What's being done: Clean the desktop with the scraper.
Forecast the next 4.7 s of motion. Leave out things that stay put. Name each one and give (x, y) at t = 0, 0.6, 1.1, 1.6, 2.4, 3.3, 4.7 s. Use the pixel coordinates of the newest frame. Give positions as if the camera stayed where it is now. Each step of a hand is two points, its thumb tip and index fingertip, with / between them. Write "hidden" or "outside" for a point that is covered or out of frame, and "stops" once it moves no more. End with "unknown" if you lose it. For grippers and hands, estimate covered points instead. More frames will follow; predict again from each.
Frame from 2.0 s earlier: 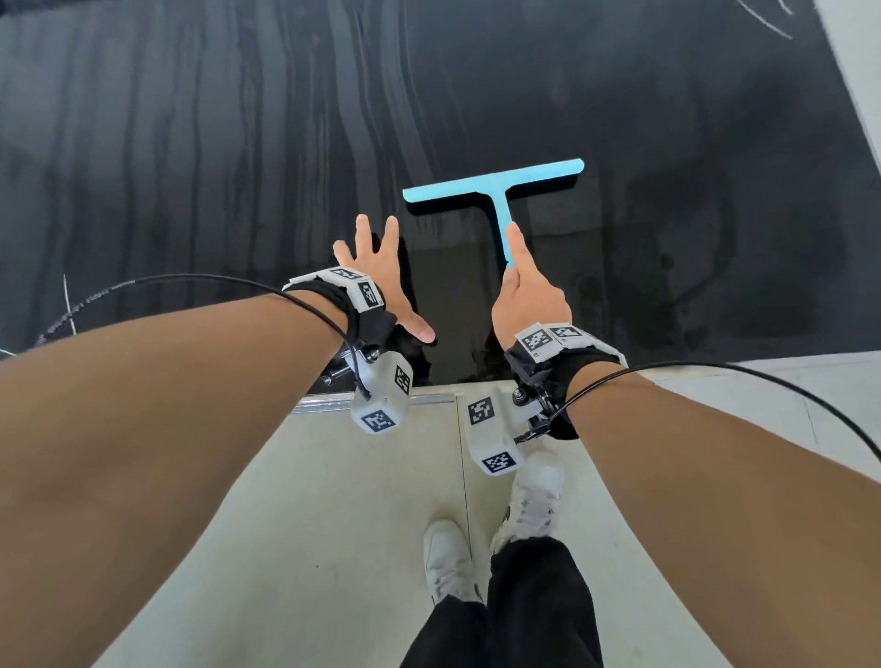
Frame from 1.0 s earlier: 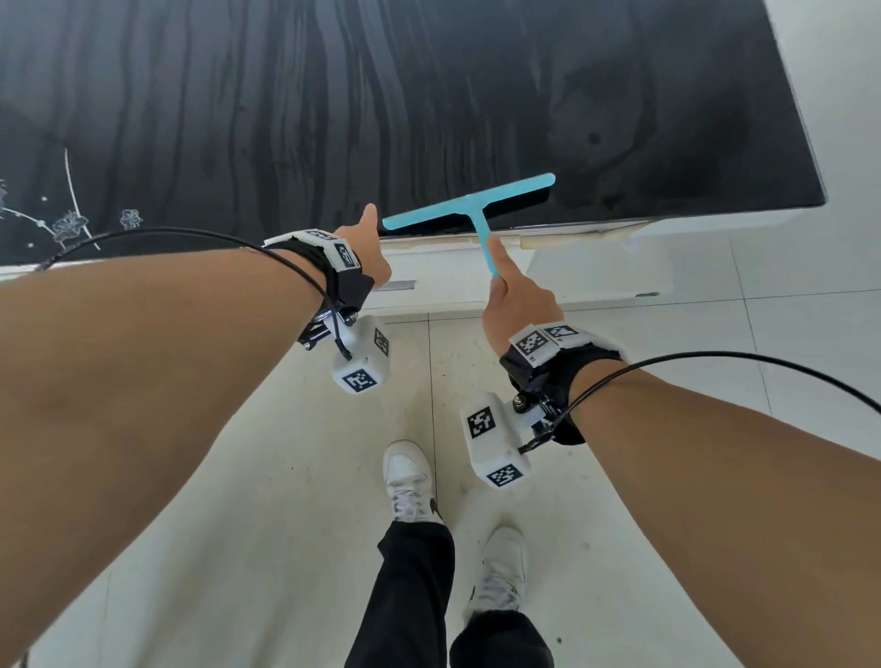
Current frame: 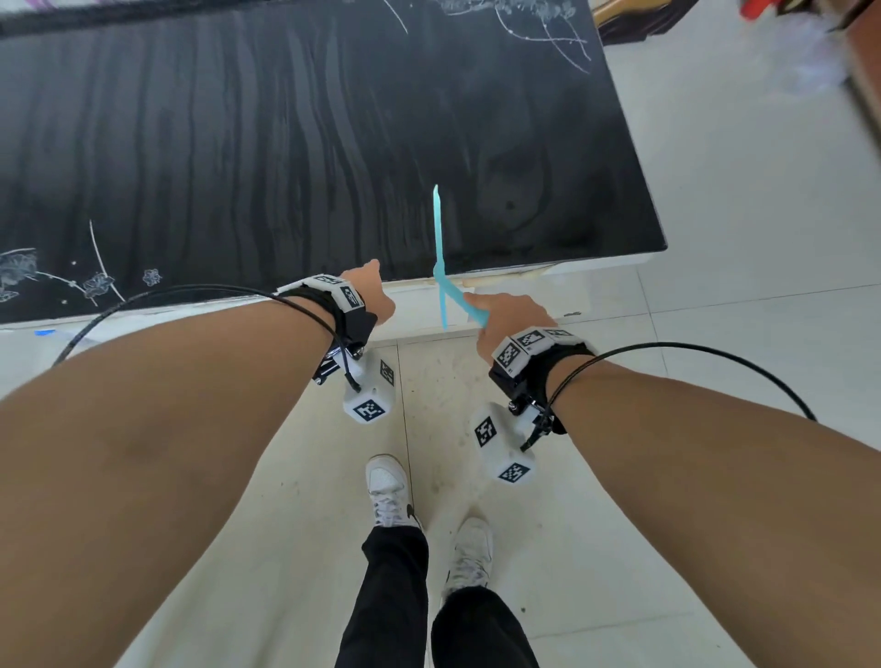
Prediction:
light blue T-shaped squeegee: (445, 281) (423, 85) (428, 20) outside outside (395, 0) (426, 111)
left hand: (378, 301)/(371, 265) (368, 140)/(351, 90) (369, 85)/(355, 51) (365, 65)/(361, 40) (368, 61)/(358, 14) (368, 60)/outside (399, 174)/(372, 119)
right hand: (485, 327)/(468, 286) (461, 134)/(448, 107) (440, 66)/(446, 47) (416, 31)/(418, 42) outside (402, 37)/(403, 14) (434, 153)/(436, 125)

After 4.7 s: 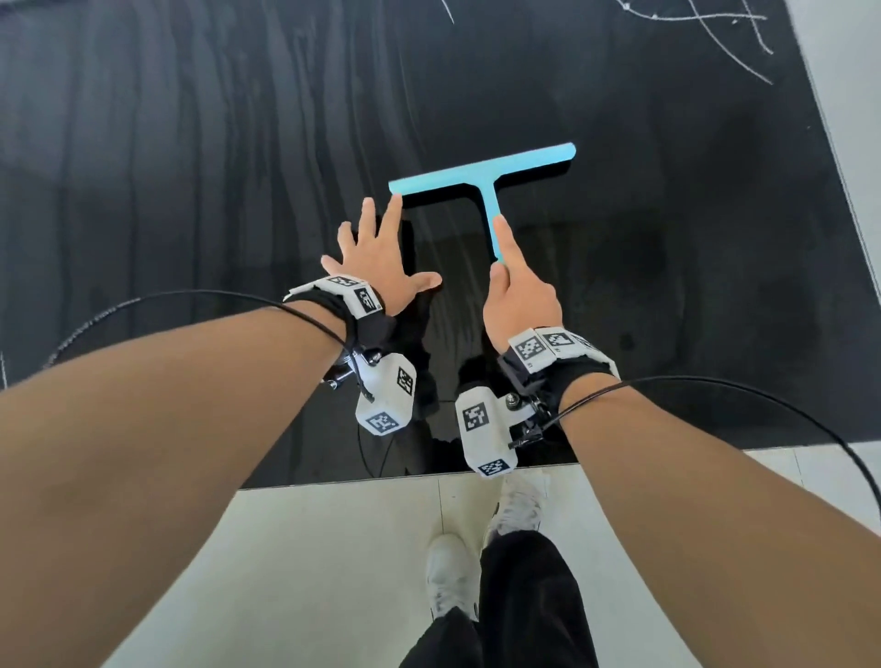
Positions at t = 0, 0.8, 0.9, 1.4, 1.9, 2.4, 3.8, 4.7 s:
light blue T-shaped squeegee: (489, 190) (531, 377) (539, 404) (581, 542) outside (678, 559) outside outside
left hand: (440, 283)/(396, 194) (437, 416)/(396, 333) (431, 442)/(397, 367) (427, 535)/(420, 493) (459, 612)/(450, 540) (496, 523)/(482, 442) (475, 50)/(451, 7) (488, 64)/outside
right hand: (501, 262)/(505, 212) (541, 453)/(549, 399) (549, 480)/(561, 426) (597, 610)/(598, 545) outside/(646, 661) outside/(701, 547) (560, 24)/outside outside

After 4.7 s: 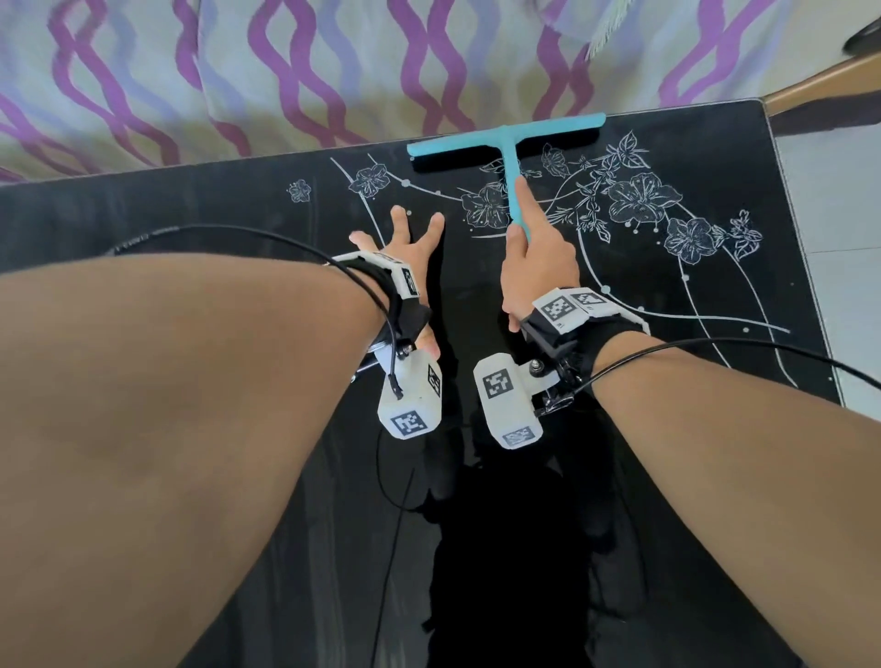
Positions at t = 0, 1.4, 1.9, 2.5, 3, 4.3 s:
light blue T-shaped squeegee: (509, 152) (518, 348) (530, 515) outside outside outside
left hand: (430, 345)/(439, 219) (429, 435)/(389, 314) (457, 622)/(398, 460) outside/(400, 664) outside outside
right hand: (512, 224)/(518, 171) (524, 437)/(536, 379) (536, 609)/(548, 543) outside outside outside

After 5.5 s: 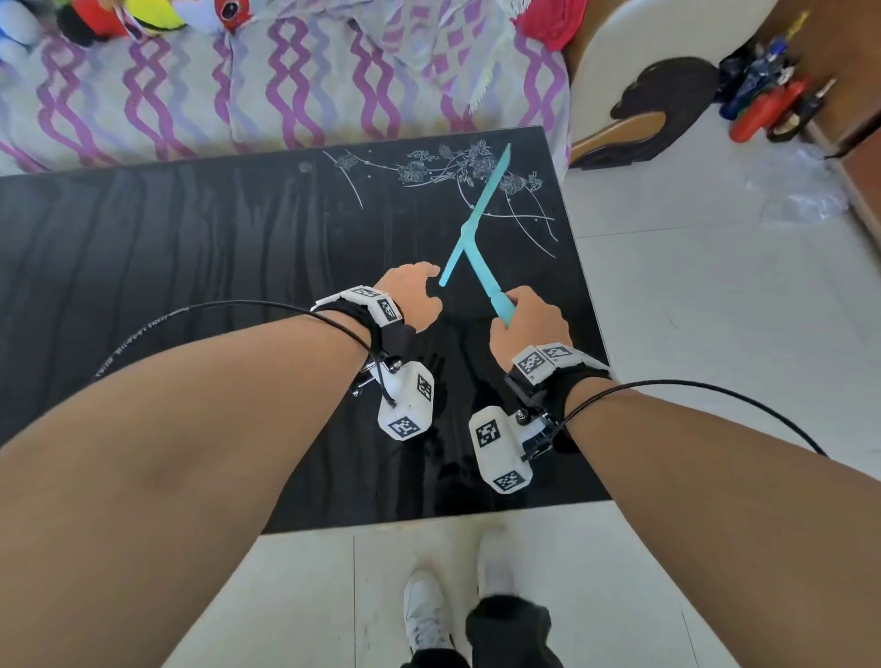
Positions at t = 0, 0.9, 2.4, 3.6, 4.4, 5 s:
light blue T-shaped squeegee: (471, 248) (485, 144) (466, 174) (481, 341) (509, 459) (514, 559)
left hand: (434, 296)/(434, 264) (436, 212)/(425, 181) (431, 222)/(414, 182) (445, 458)/(443, 349) (438, 508)/(419, 451) (434, 585)/(415, 528)
right hand: (501, 317)/(506, 300) (484, 185)/(482, 193) (471, 209)/(468, 235) (486, 388)/(482, 414) (522, 508)/(515, 535) (532, 607)/(535, 628)

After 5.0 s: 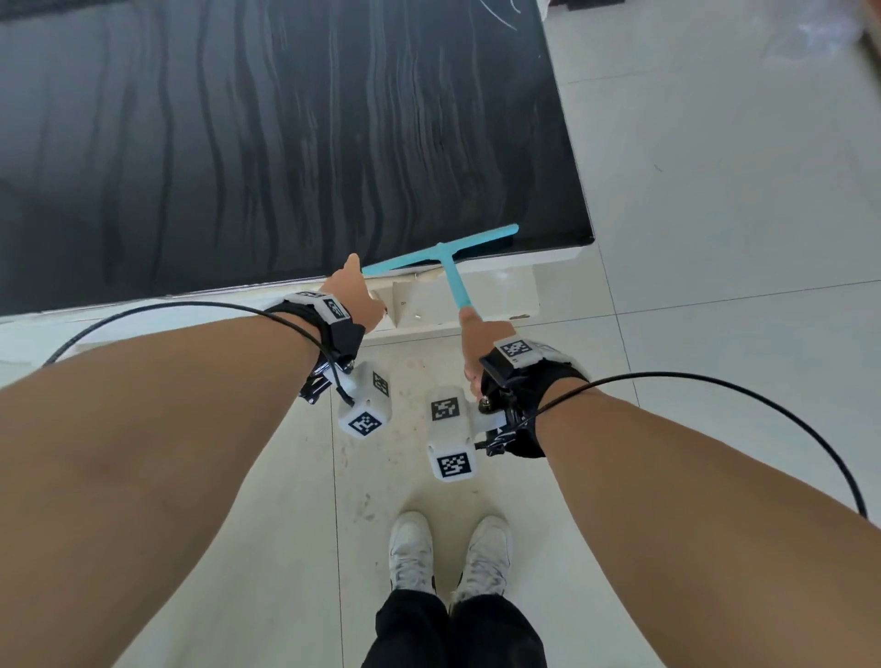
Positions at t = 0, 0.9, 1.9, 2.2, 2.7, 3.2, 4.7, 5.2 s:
light blue T-shaped squeegee: (447, 263) (460, 235) outside outside outside outside outside (518, 9)
left hand: (372, 303)/(355, 260) (422, 257)/(396, 210) outside outside (457, 5)/outside (454, 0)/outside (473, 43)/outside (472, 120)/(453, 35)
right hand: (465, 308)/(470, 333) (544, 280)/(564, 276) outside outside outside outside outside (520, 61)/(527, 31)

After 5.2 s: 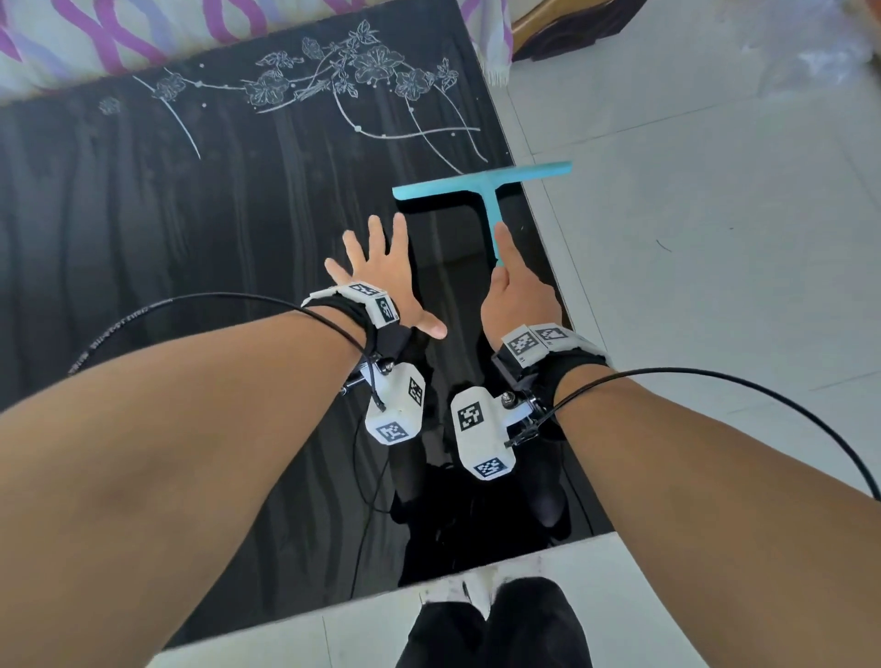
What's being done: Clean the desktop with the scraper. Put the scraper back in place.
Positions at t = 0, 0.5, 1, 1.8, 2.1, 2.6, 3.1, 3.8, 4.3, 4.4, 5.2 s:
light blue T-shaped squeegee: (490, 197) (521, 292) (552, 395) (572, 582) (573, 651) outside outside hidden hidden hidden hidden
left hand: (445, 334)/(402, 218) (460, 379)/(404, 287) (459, 511)/(407, 412) (411, 634)/(402, 546) outside/(400, 608) outside outside unknown
right hand: (502, 266)/(505, 218) (528, 372)/(535, 318) (560, 476)/(569, 418) (575, 659)/(585, 590) outside/(590, 645) outside outside unknown

